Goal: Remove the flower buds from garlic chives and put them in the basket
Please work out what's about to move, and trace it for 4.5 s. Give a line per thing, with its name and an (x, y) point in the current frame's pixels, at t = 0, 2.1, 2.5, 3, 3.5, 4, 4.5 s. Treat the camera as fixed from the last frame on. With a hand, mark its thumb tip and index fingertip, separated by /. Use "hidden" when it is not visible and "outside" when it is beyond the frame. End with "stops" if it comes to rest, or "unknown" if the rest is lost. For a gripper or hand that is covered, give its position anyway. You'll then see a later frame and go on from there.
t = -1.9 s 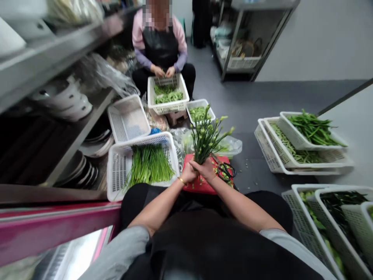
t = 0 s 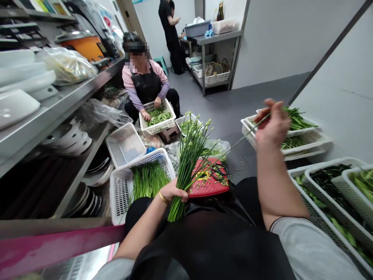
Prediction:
bunch of garlic chives: (186, 170) (186, 173) (184, 174) (190, 179) (187, 173) (185, 176) (180, 178)
left hand: (186, 197)/(188, 192) (190, 195)/(185, 195) (179, 209)/(180, 207) (181, 213)/(183, 209) (177, 209)/(181, 205) (177, 210)/(180, 207) (173, 209)/(176, 207)
right hand: (287, 99)/(270, 103) (324, 46)/(305, 82) (218, 115)/(217, 124) (202, 126)/(198, 131) (251, 49)/(242, 73) (201, 84)/(206, 101) (263, 20)/(278, 43)

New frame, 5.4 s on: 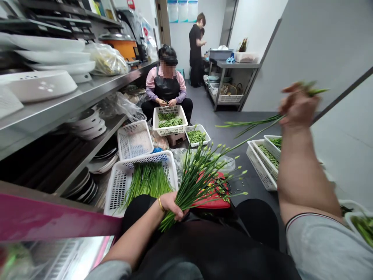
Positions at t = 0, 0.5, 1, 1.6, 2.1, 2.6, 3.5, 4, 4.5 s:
bunch of garlic chives: (190, 184) (191, 184) (174, 176) (186, 165) (190, 169) (191, 170) (194, 176) (176, 173) (171, 170)
left hand: (181, 216)/(181, 215) (181, 219)/(182, 218) (178, 200)/(180, 198) (197, 185)/(192, 184) (197, 191)/(191, 189) (197, 191)/(192, 190) (195, 201)/(194, 197) (183, 184)/(184, 183) (179, 180)/(179, 179)
right hand: (291, 82)/(287, 93) (206, 120)/(206, 125) (353, 96)/(332, 116) (219, 143)/(216, 141) (268, 103)/(257, 110) (247, 120)/(244, 126) (256, 84)/(253, 95) unknown

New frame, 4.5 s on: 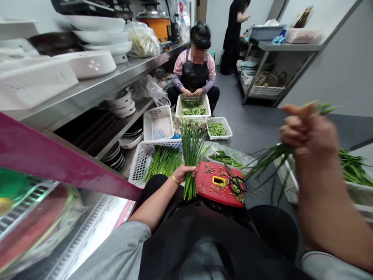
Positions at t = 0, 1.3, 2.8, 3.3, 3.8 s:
bunch of garlic chives: (191, 157) (198, 161) (209, 167) (207, 163) (213, 169)
left hand: (197, 168)/(196, 167) (203, 184)/(198, 183) (209, 183)/(208, 178) (210, 183)/(215, 171) (210, 186)/(214, 179)

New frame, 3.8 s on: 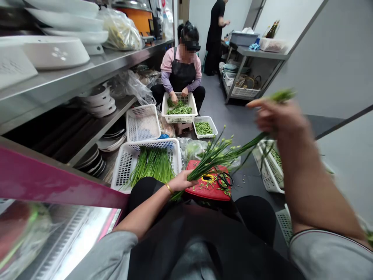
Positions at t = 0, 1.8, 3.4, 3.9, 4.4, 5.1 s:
bunch of garlic chives: (202, 167) (194, 173) (195, 169) (189, 167) (194, 171) (196, 171)
left hand: (200, 184)/(203, 177) (196, 199)/(193, 196) (199, 191)/(205, 174) (195, 186)/(188, 187) (198, 190)/(197, 187) (197, 189)/(192, 185)

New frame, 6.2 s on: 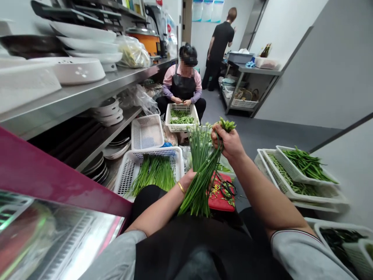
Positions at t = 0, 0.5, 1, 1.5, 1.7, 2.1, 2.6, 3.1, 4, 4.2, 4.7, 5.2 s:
bunch of garlic chives: (199, 167) (208, 168) (211, 159) (234, 180) (238, 178) (223, 163) (199, 155) (198, 155) (200, 165) (201, 167) (206, 173) (206, 173)
black scissors: (225, 187) (225, 187) (225, 187) (225, 187) (225, 187) (225, 187) (227, 181) (224, 182) (236, 196) (240, 201) (239, 196) (239, 192)
left hand: (204, 174)/(210, 179) (210, 194)/(221, 187) (217, 179)/(210, 175) (231, 202)/(224, 195) (230, 199)/(231, 201) (211, 172)/(215, 165) (188, 158)/(196, 149) (190, 161)/(193, 155) (202, 181)/(201, 175) (204, 184)/(202, 178) (207, 191)/(199, 188) (207, 192)/(200, 189)
right hand: (214, 124)/(213, 129) (213, 126)/(213, 133) (245, 169)/(235, 159) (251, 155)/(243, 163) (254, 153)/(244, 162) (255, 147)/(250, 155) (227, 190)/(229, 186) (226, 188)/(229, 184) unknown

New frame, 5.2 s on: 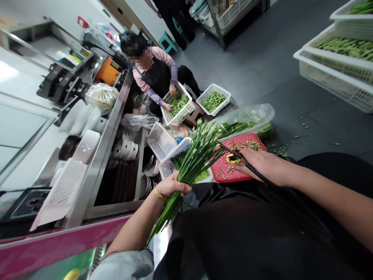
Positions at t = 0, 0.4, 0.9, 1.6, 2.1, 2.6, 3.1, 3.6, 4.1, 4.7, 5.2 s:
bunch of garlic chives: (188, 170) (192, 173) (189, 174) (187, 179) (192, 182) (191, 185) (175, 158) (186, 171) (184, 169) (183, 168) (189, 169)
black scissors: (245, 163) (244, 164) (248, 165) (242, 169) (247, 165) (242, 166) (237, 161) (215, 172) stops
left hand: (191, 191)/(188, 189) (196, 193)/(191, 188) (195, 192)/(189, 187) (189, 202)/(188, 197) (193, 204)/(188, 198) (190, 205)/(186, 199) (184, 168)/(191, 153) (192, 178)/(196, 175) (192, 177)/(192, 181) (192, 176)/(193, 178) (199, 180)/(195, 181)
right hand: (234, 166)/(239, 163) (235, 166)/(241, 163) (243, 172)/(251, 174) (235, 173)/(242, 172) (237, 170)/(244, 172) (236, 170)/(245, 172) (240, 162)/(245, 164) (182, 156)/(192, 154) (194, 136)/(195, 135) (208, 148)/(214, 150) (196, 137)/(199, 129)

